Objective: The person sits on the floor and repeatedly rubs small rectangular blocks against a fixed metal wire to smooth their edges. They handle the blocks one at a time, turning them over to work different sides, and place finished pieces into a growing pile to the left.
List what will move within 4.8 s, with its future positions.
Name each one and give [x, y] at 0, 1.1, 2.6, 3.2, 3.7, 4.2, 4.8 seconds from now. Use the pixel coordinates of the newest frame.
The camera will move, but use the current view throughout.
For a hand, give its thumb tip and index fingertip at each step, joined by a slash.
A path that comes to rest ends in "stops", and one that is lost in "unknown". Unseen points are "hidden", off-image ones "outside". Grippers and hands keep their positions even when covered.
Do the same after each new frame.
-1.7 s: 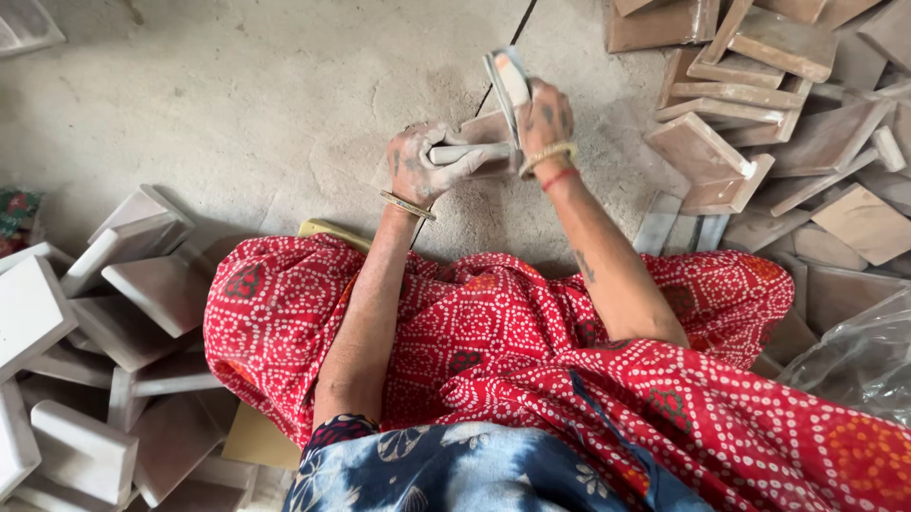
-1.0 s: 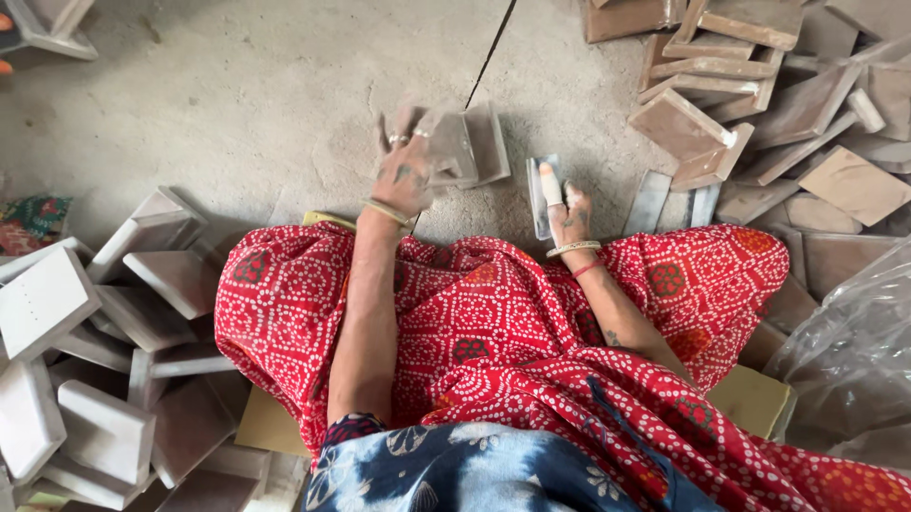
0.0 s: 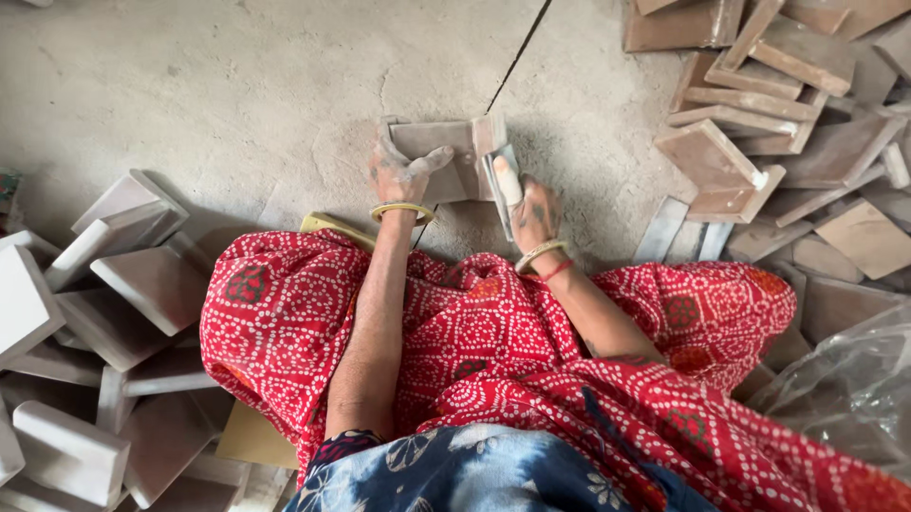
T-shaped wooden piece: [446, 158] [452, 160] [482, 154] [487, 158] [483, 156] stops
flat gray sanding block: [501, 188] [491, 120] [523, 130] [526, 130] [517, 104] [563, 209] [512, 148]
left hand: [449, 151]/[401, 127] [455, 145]/[417, 135] [470, 132]/[451, 112] [473, 139]/[453, 121] [478, 139]/[455, 123] [474, 120]/[456, 114] [478, 117]/[479, 115]
right hand: [514, 183]/[518, 168] [514, 119]/[511, 101] [542, 142]/[544, 124] [549, 123]/[546, 113] [536, 104]/[541, 92] [565, 197]/[571, 192] [500, 161]/[509, 144]

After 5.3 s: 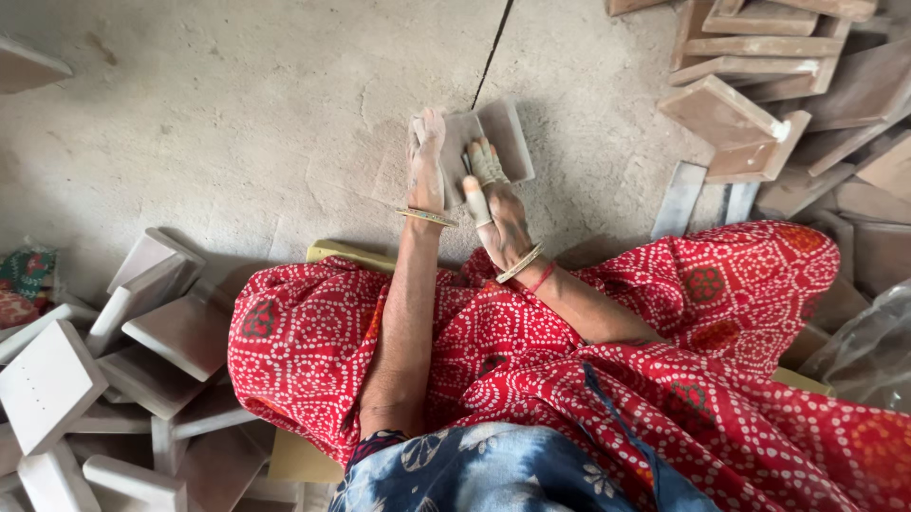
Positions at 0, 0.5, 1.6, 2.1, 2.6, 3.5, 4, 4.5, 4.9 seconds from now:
T-shaped wooden piece: [467, 144] [451, 151] [472, 150] [470, 145] [488, 133] [481, 126] [443, 131] [427, 135] [424, 132]
flat gray sanding block: [477, 165] [458, 157] [490, 170] [447, 112] hidden hidden hidden [481, 114] [447, 113]
left hand: [429, 120]/[446, 115] [386, 130]/[453, 110] [418, 119]/[469, 115] [387, 130]/[454, 123] [494, 176]/[490, 143] [485, 160]/[483, 143] [459, 147]/[448, 117] [425, 143]/[406, 117] [439, 144]/[434, 132]
right hand: [477, 182]/[477, 145] [441, 179]/[448, 122] [478, 182]/[493, 132] [429, 160]/[429, 162] [476, 124]/[449, 94] [452, 143]/[453, 125] [457, 98]/[442, 75] [466, 94]/[450, 73] [432, 134]/[449, 103]

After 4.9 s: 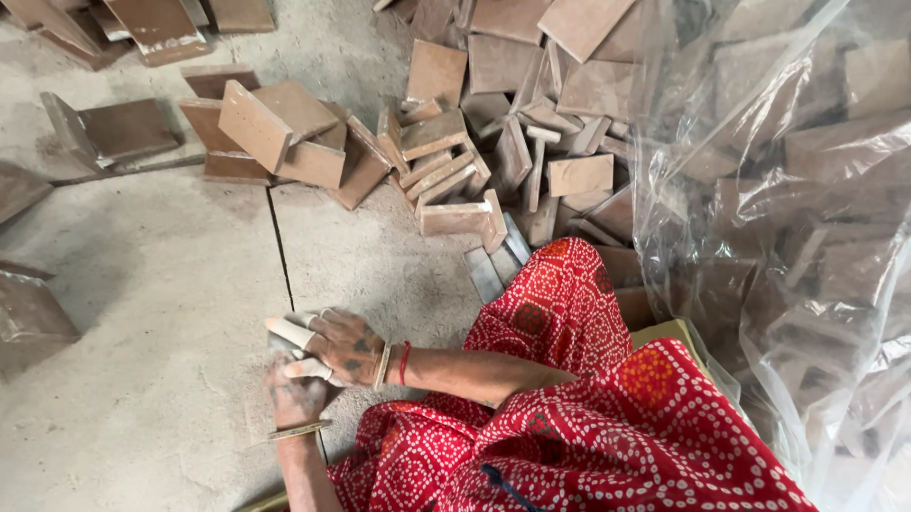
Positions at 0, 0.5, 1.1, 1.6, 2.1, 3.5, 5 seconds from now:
T-shaped wooden piece: [296, 356] [282, 358] [326, 328] [341, 323] [346, 330] [390, 314] [353, 327]
flat gray sanding block: [289, 336] [264, 348] [348, 283] [360, 271] [355, 300] [409, 272] hidden
left hand: [314, 356]/[304, 350] [318, 350]/[308, 337] [334, 346]/[296, 323] [379, 364]/[306, 321] [371, 358]/[302, 320] [385, 347]/[358, 313] [390, 349]/[356, 323]
right hand: [285, 358]/[287, 327] [273, 360]/[245, 345] [340, 290]/[329, 270] [366, 284]/[350, 248] [366, 314]/[332, 309] [408, 302]/[394, 276] [376, 341]/[367, 330]

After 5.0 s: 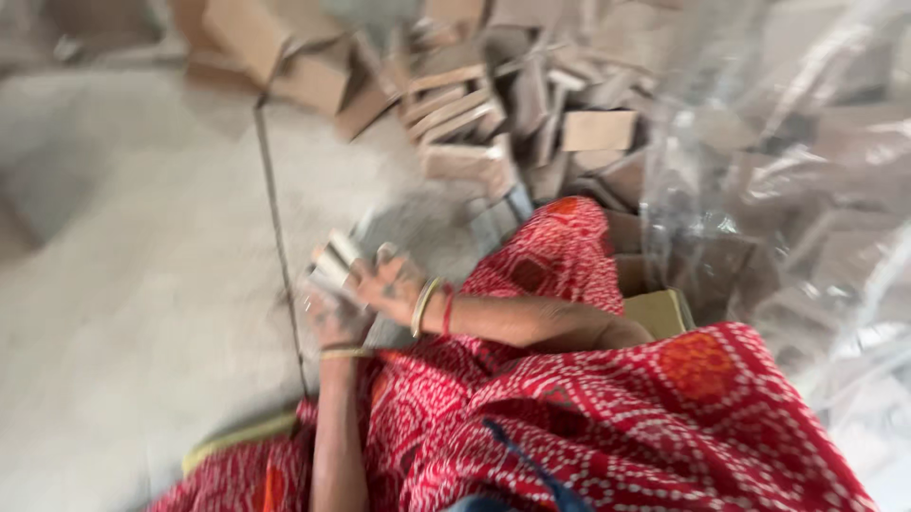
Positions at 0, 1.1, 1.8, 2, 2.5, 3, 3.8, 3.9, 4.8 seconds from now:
T-shaped wooden piece: [339, 267] [366, 242] [340, 251] [344, 247] [347, 242] [348, 248] [330, 251] [327, 252] [333, 268]
flat gray sanding block: hidden [427, 239] [330, 271] [328, 268] [338, 263] [341, 260] [396, 243] [394, 249] [369, 259]
left hand: [375, 293]/[342, 263] [390, 288]/[322, 258] [361, 282]/[336, 265] [362, 274]/[323, 256] [362, 280]/[319, 259] [365, 276]/[329, 262] [345, 272]/[264, 259] [363, 300]/[255, 257] [332, 287]/[281, 273]
right hand: [362, 284]/[353, 272] [456, 254]/[430, 237] [361, 288]/[346, 271] [358, 279]/[340, 260] [371, 276]/[344, 260] [379, 270]/[330, 257] [400, 256]/[396, 241] [402, 265]/[397, 251] [400, 282]/[380, 257]

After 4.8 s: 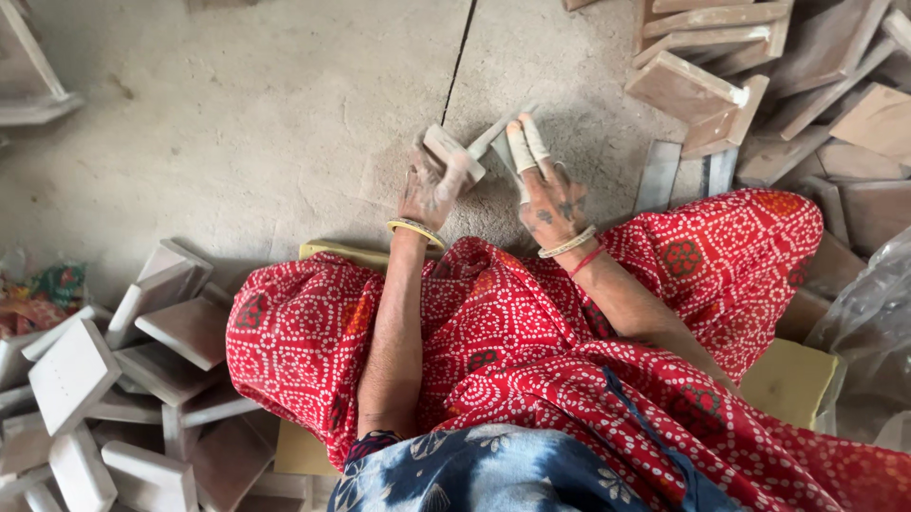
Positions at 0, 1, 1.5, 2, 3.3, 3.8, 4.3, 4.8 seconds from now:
T-shaped wooden piece: [478, 145] [477, 139] [474, 134] [447, 131] [492, 143] [512, 149] stops
flat gray sanding block: [510, 154] [470, 153] [462, 144] [435, 146] [532, 108] [542, 87] [535, 97] [543, 104]
left hand: [471, 163]/[429, 127] [484, 169]/[444, 143] [483, 171]/[425, 132] [451, 158]/[416, 125] [489, 177]/[441, 141] [513, 187]/[458, 157] [509, 185]/[460, 159] [514, 185]/[448, 153]
right hand: [526, 191]/[522, 157] [503, 178]/[472, 141] [495, 184]/[476, 161] [463, 170]/[446, 125] [547, 145]/[544, 112] [550, 142]/[547, 110] [551, 135]/[543, 100] [556, 135]/[552, 112]

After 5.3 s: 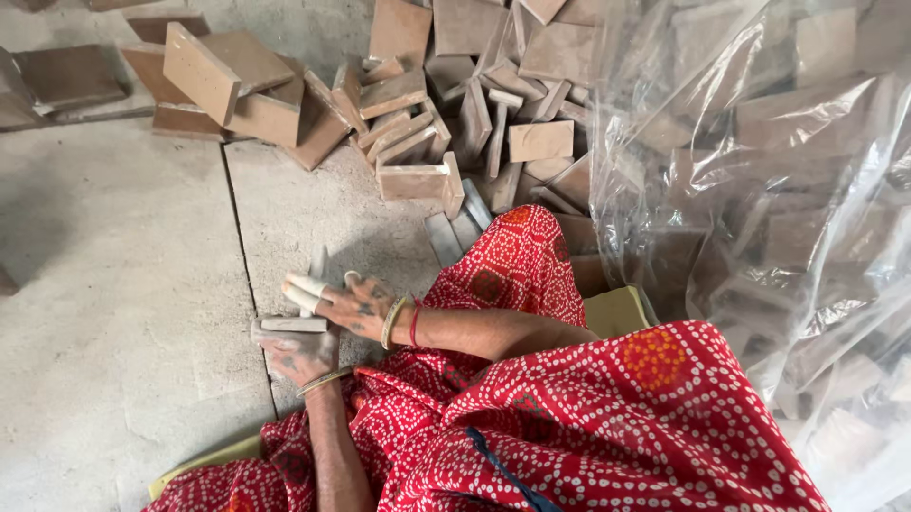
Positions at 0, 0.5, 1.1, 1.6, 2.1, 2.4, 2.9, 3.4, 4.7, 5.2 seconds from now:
T-shaped wooden piece: [305, 303] [309, 296] [304, 299] [323, 288] [335, 283] [333, 287] [343, 273] [355, 270] stops
flat gray sanding block: [303, 296] [291, 310] [305, 307] [326, 298] [344, 290] [328, 300] stops
left hand: [331, 304]/[262, 311] [326, 311]/[263, 310] [324, 315]/[267, 310] [342, 307]/[272, 300] [343, 304]/[291, 287] [351, 309]/[287, 291] [322, 293]/[291, 279] [335, 291]/[305, 281] stops
right hand: [341, 309]/[309, 295] [330, 317]/[295, 312] [340, 326]/[312, 314] [354, 317]/[340, 312] [383, 299]/[353, 288] [371, 310]/[321, 298] [353, 331]/[324, 317] [363, 327]/[336, 299] stops

